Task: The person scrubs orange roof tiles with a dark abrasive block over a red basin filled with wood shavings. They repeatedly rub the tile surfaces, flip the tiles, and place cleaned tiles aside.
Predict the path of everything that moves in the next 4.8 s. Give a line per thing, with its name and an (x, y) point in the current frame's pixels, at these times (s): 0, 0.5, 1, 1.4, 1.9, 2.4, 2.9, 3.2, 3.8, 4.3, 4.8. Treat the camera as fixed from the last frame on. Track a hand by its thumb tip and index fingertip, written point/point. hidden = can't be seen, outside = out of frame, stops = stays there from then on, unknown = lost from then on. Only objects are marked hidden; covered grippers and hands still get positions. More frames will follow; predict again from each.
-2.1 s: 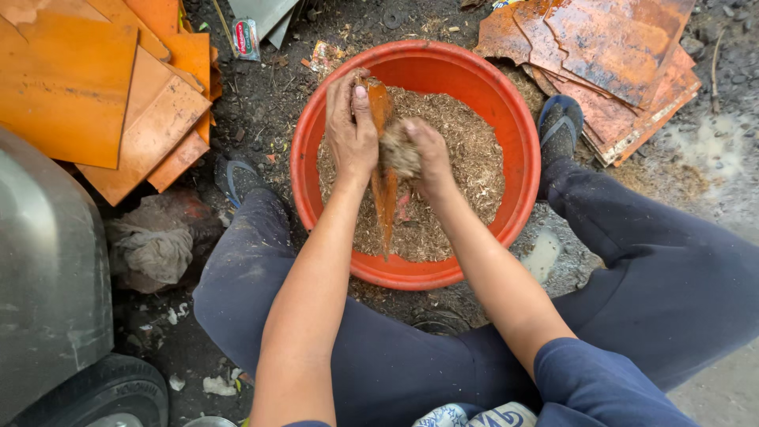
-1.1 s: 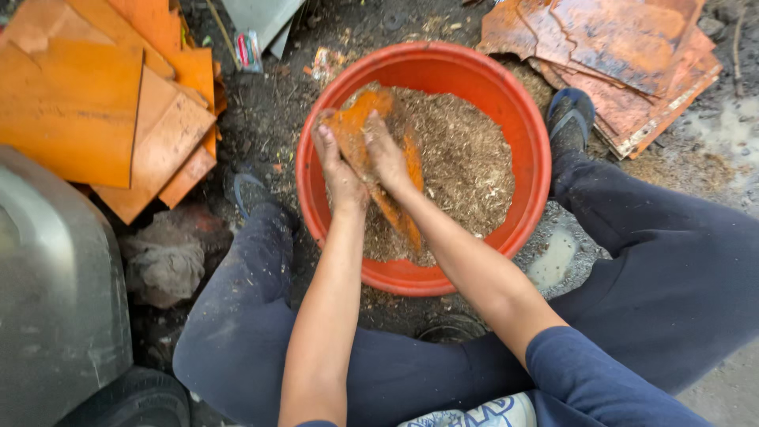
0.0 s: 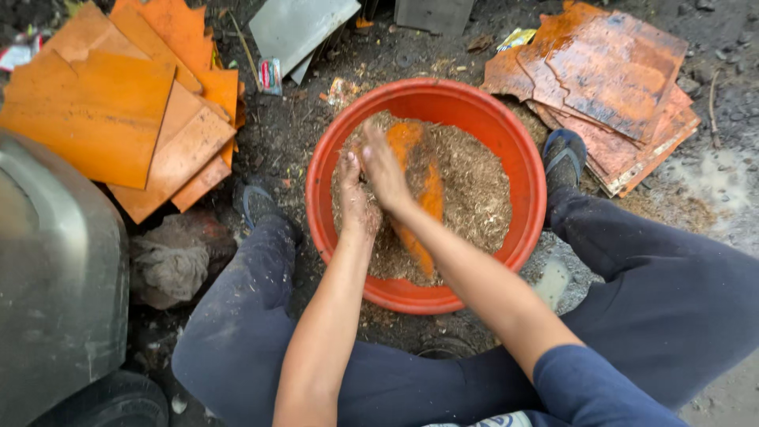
broken orange tile with dark stains: (413, 196) (413, 191) (412, 195) (395, 227) (402, 227) (398, 217) (380, 209) (374, 219) (376, 202) stops
left hand: (367, 151)/(369, 135) (354, 151)/(361, 134) (382, 148)/(382, 149) (368, 178)/(371, 185) (375, 192)/(374, 205) (373, 189)/(372, 192) (360, 178)/(356, 201) (365, 181)/(356, 198) (357, 155)/(350, 172) (353, 138)/(365, 162) (351, 148)/(346, 172)
right hand: (369, 139)/(370, 117) (385, 123)/(387, 108) (391, 134)/(400, 115) (373, 178)/(372, 153) (394, 156)/(400, 148) (409, 149)/(415, 141) (425, 221)/(418, 193) (404, 272)/(404, 247) (411, 270)/(405, 266) (377, 183)/(377, 157) (367, 197)/(375, 170)

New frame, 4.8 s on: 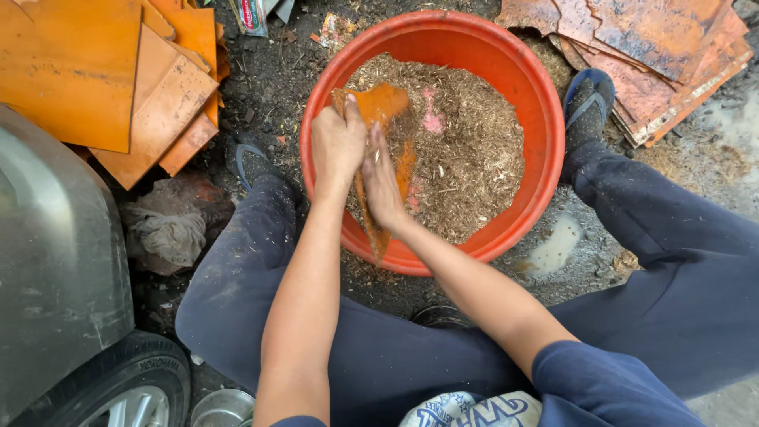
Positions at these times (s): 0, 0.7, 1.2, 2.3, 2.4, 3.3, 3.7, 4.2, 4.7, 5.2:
broken orange tile with dark stains: (379, 160) (369, 174) (383, 144) (371, 108) (353, 103) (347, 100) (333, 102) (336, 82) (345, 109) (346, 89)
left hand: (346, 102)/(342, 129) (327, 110)/(333, 119) (334, 117)/(336, 140) (333, 150)/(337, 156) (319, 157)/(323, 168) (323, 151)/(306, 131) (321, 152)/(311, 141) (331, 148)/(320, 139) (341, 164)/(333, 166) (357, 146)/(362, 146)
right hand: (366, 157)/(374, 126) (371, 158)/(380, 127) (363, 163)/(369, 128) (399, 212)/(406, 179) (396, 212)/(404, 178) (389, 233)/(402, 221) (401, 220)/(399, 218) (349, 149)/(357, 129) (366, 134)/(373, 98) (393, 116)/(403, 86)

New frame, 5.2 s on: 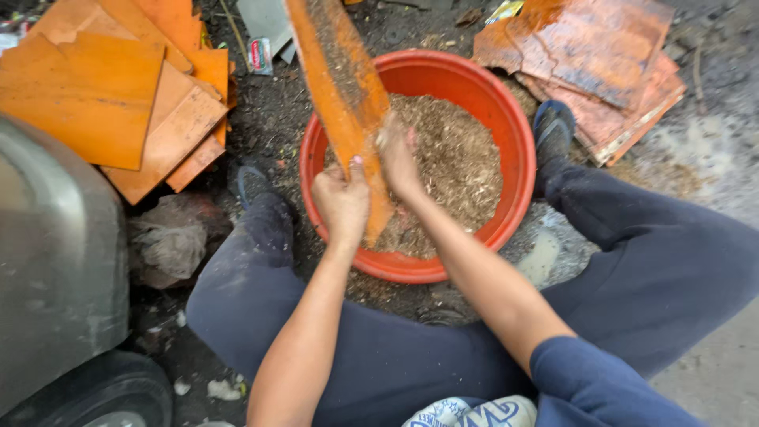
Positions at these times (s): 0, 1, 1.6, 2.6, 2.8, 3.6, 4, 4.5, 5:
broken orange tile with dark stains: (346, 107) (325, 119) (331, 118) (320, 136) (337, 145) (364, 137) (355, 145) (364, 160) (345, 148)
left hand: (355, 153)/(359, 155) (336, 168)/(342, 168) (340, 172)/(344, 174) (316, 175)/(317, 181) (336, 179)/(339, 187) (370, 193)/(370, 199) (366, 197)/(371, 201) (360, 203)/(363, 204) (333, 187)/(339, 191)
right hand: (385, 137)/(393, 115) (368, 149)/(379, 135) (368, 160)/(372, 134) (393, 172)/(384, 178) (360, 147)/(356, 122) (375, 133)/(381, 103) (370, 102)/(370, 88) (387, 107)/(395, 93) (409, 162)/(415, 131)

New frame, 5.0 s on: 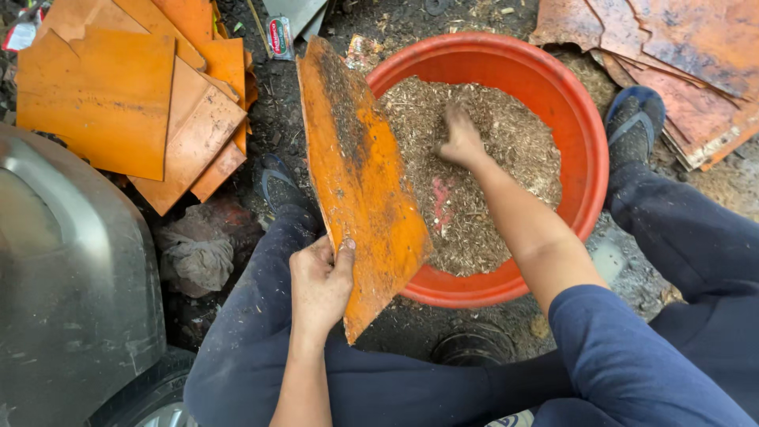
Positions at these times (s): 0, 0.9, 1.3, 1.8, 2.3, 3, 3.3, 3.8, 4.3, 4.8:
broken orange tile with dark stains: (359, 190) (378, 219) (395, 211) (391, 210) (394, 209) (406, 222) (380, 224) (373, 224) (406, 224) (409, 225)
left hand: (347, 240)/(354, 240) (376, 256)/(365, 271) (390, 261)/(379, 267) (388, 258)/(381, 258) (394, 261)/(380, 271) (381, 264)/(383, 261) (361, 251)/(368, 252) (357, 250)/(361, 245) (391, 271)/(375, 280) (396, 271)/(384, 273)
right hand: (439, 162)/(447, 124) (381, 128)/(384, 93) (387, 123)/(398, 89) (392, 118)/(406, 103) (389, 142)/(389, 94) (429, 92)/(428, 81) (446, 182)/(441, 145) (427, 210)/(422, 212) (422, 70)/(415, 59) (414, 78)/(419, 62)

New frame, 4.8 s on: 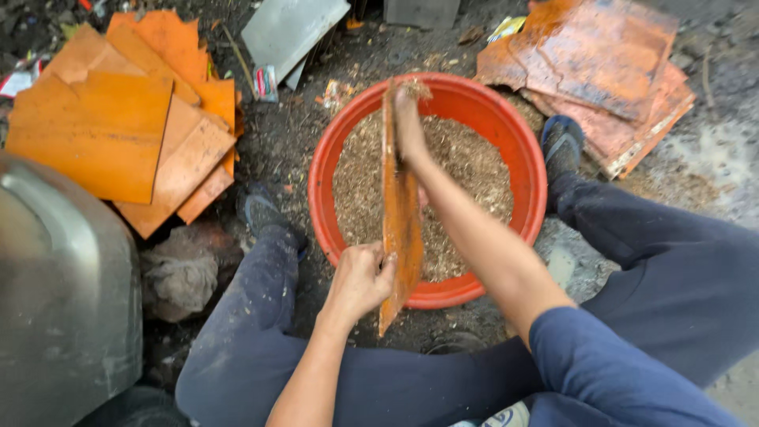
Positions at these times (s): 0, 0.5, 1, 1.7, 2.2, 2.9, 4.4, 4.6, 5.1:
broken orange tile with dark stains: (401, 211) (397, 208) (401, 211) (403, 214) (389, 202) (343, 208) (394, 203) (403, 199) (404, 202)
left hand: (390, 252)/(378, 256) (390, 255)/(380, 255) (391, 255)/(379, 263) (392, 256)/(388, 257) (371, 244)/(375, 247) (326, 230)/(331, 233) (387, 233)/(387, 240) (398, 229)/(396, 232) (395, 168)/(381, 153)
right hand: (401, 96)/(403, 88) (384, 154)/(391, 121) (394, 123)/(397, 100) (381, 136)/(388, 100) (381, 152)/(383, 121) (405, 278)/(409, 269) (451, 167)/(435, 172) (432, 155)/(440, 151) (403, 159)/(403, 154)

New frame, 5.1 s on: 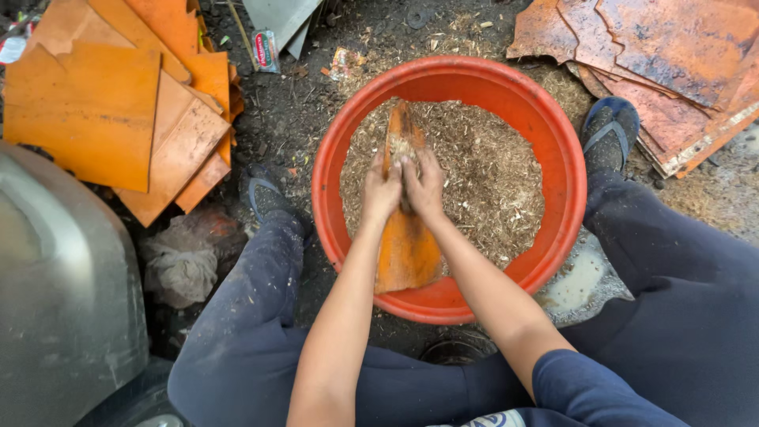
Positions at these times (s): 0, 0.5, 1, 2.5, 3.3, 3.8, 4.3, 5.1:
broken orange tile with dark stains: (406, 202) (414, 204) (414, 217) (406, 202) (414, 200) (406, 201) stops
left hand: (395, 167)/(380, 146) (403, 189)/(384, 144) (408, 195)/(387, 154) (412, 185)/(397, 143) (401, 170)/(392, 145) (402, 161)/(407, 152) (402, 167)/(397, 151) (392, 206)/(387, 184)
right hand: (405, 153)/(407, 144) (413, 119)/(414, 115) (413, 127)/(423, 119) (426, 158)/(428, 164) (428, 164)/(430, 164) (429, 193)/(445, 185) (458, 177)/(443, 186) (510, 146)/(492, 129)

